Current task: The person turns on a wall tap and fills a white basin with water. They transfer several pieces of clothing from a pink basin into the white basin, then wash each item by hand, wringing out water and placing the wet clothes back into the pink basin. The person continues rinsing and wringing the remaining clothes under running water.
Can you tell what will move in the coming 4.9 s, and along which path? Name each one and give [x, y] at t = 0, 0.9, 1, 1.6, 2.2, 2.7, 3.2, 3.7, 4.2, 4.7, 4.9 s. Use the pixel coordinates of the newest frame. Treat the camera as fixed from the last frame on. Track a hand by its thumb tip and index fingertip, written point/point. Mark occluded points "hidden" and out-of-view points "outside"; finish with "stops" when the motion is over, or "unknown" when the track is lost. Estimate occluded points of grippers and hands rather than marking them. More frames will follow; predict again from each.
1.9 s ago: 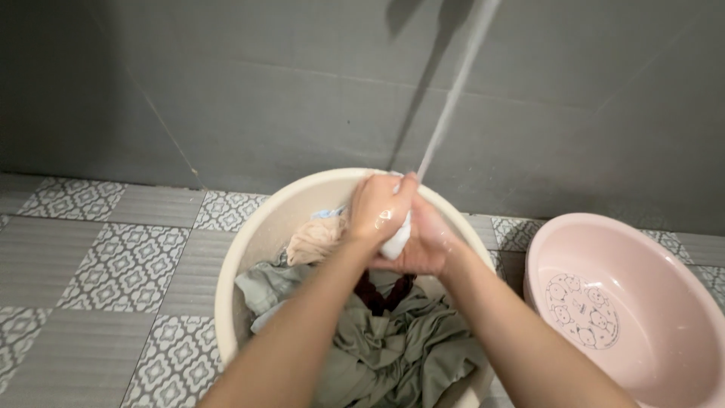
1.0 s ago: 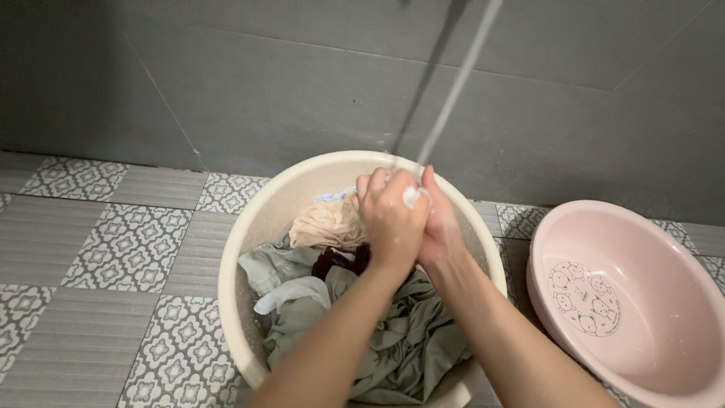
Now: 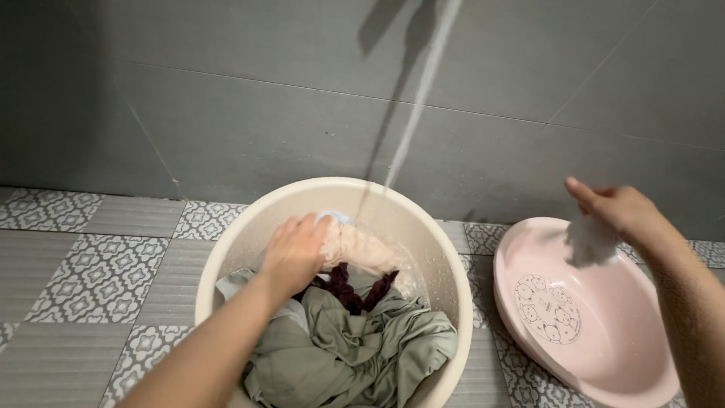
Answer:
small white cloth: [591, 240] [574, 297] stops
beige garment: [353, 247] [346, 214] [337, 206] [366, 180] [460, 124] [356, 188] [361, 213] [379, 220] [383, 213] [401, 196] [389, 191]
left hand: [324, 254]/[324, 217] [332, 132]/[343, 143] [319, 117]/[320, 129] [351, 84]/[389, 101] [370, 210]/[361, 188] [344, 169]/[343, 141] [312, 202]/[333, 200] [348, 195]/[365, 202] [430, 270]/[430, 262] [375, 241]/[405, 236] [383, 243]/[389, 164]
right hand: [567, 183]/[579, 205] [340, 257]/[346, 219] [360, 248]/[365, 231] [358, 233]/[359, 212] [524, 113]/[527, 103] [360, 253]/[366, 192] [394, 205]/[400, 166] [422, 193]/[401, 182] [389, 204]/[366, 216] [405, 169]/[377, 175] [407, 172]/[387, 170]

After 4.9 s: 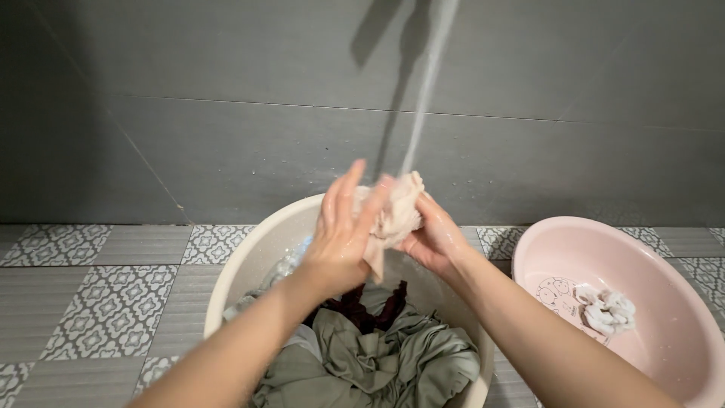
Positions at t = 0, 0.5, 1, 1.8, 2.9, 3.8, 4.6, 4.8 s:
beige garment: [392, 213] [392, 215] [382, 215] [426, 233] [479, 272] [581, 313] stops
light blue cloth: [298, 254] [298, 254] [298, 254] [298, 254] [298, 254] [371, 235] [345, 283] [369, 285]
left hand: [389, 266]/[390, 186] [352, 176]/[388, 188] [368, 195]/[334, 208] [473, 301]/[466, 293] [496, 371]/[512, 372] [345, 220]/[358, 223] [346, 259]/[372, 259] [359, 266]/[387, 265]
right hand: [410, 189]/[389, 187] [399, 202]/[403, 179] [425, 187]/[390, 190] [401, 203]/[370, 197] [453, 239]/[440, 243] [375, 268]/[378, 240] [335, 282]/[343, 282] [350, 262]/[352, 259]

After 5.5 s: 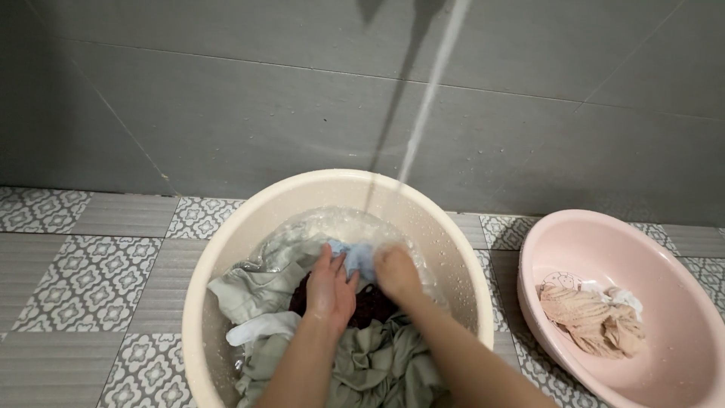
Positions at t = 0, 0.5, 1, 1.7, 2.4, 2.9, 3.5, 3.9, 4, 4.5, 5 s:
light blue cloth: [356, 258] [355, 287] [375, 271] [384, 274] [481, 263] [558, 254] [546, 319] stops
dark maroon garment: [368, 305] [368, 305] [368, 305] [368, 305] [368, 305] [368, 305] [334, 299] [356, 279] [386, 223] [359, 262] [368, 250]
left hand: [322, 250]/[335, 251] [345, 263]/[368, 267] [311, 254]/[328, 258] [358, 239]/[376, 247] [419, 257]/[398, 268] [326, 275]/[318, 261] [310, 317]/[301, 329] [314, 302]/[284, 269] [332, 302]/[294, 252] [323, 261]/[286, 228] [365, 307]/[357, 278]
right hand: [370, 252]/[375, 258] [333, 257]/[345, 261] [392, 275]/[395, 257] [400, 232]/[383, 231] [395, 216]/[379, 233] [491, 216]/[520, 219] [346, 313]/[350, 300] [402, 246]/[384, 253] [454, 199]/[428, 206] [400, 239]/[406, 235] [379, 273]/[396, 254]

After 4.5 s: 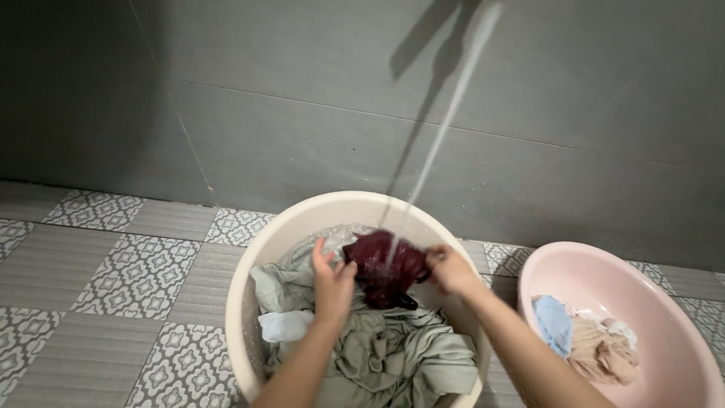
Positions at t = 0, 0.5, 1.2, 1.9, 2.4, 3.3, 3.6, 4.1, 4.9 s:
dark maroon garment: [385, 269] [391, 260] [392, 257] [376, 244] [375, 233] [412, 224] [614, 213] [599, 326] [599, 326]
large gray-green garment: [374, 326] [374, 326] [374, 326] [374, 326] [374, 326] [374, 326] [374, 326] [350, 287] [401, 257]
left hand: [357, 260]/[327, 230] [390, 306]/[384, 280] [384, 307]/[373, 287] [353, 223]/[388, 224] [337, 199]/[377, 208] [431, 213]/[406, 218] [329, 234]/[330, 221] [306, 251]/[312, 246] [367, 175]/[368, 167]
right hand: [424, 248]/[429, 246] [402, 281]/[418, 266] [416, 278]/[419, 274] [409, 252]/[409, 230] [392, 235]/[390, 208] [444, 195]/[402, 203] [661, 185]/[618, 185] [468, 271]/[477, 245] [463, 158]/[444, 163]

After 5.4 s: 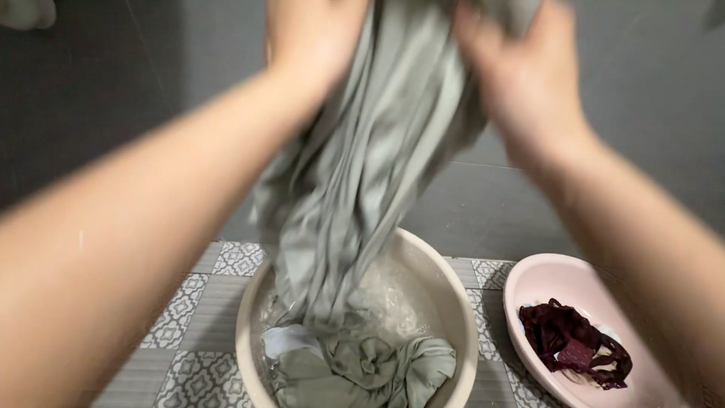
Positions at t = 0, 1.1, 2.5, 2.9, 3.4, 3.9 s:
large gray-green garment: [362, 159] [351, 273] [343, 288] [343, 289] [332, 302] [330, 288]
left hand: outside [399, 291]/[390, 278] [351, 289]/[332, 283] [332, 295]/[348, 291] [336, 299]/[356, 290] [329, 277]/[333, 284]
right hand: [484, 36]/outside [397, 309]/[399, 264] [393, 306]/[395, 280] [367, 299]/[373, 304] [340, 285]/[355, 290] [374, 259]/[395, 252]

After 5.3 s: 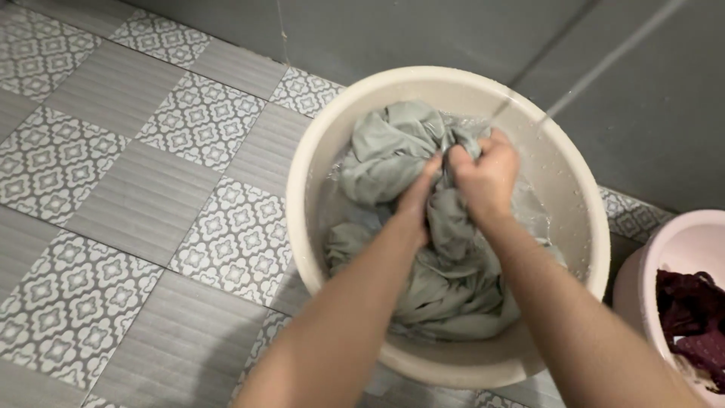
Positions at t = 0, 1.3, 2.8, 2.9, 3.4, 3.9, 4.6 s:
large gray-green garment: [421, 176] [405, 183] [441, 184] [451, 180] [515, 169] [576, 176] [401, 207]
left hand: [430, 159]/[454, 165] [415, 186]/[436, 186] [483, 217]/[470, 201] [512, 227]/[489, 206] [506, 242]/[489, 208] [465, 203]/[479, 171] [408, 191]/[396, 202]
right hand: [457, 158]/[469, 159] [431, 200]/[441, 191] [500, 226]/[511, 150] [500, 255]/[509, 137] [586, 212]/[626, 119] [723, 266]/outside [443, 198]/[460, 186]

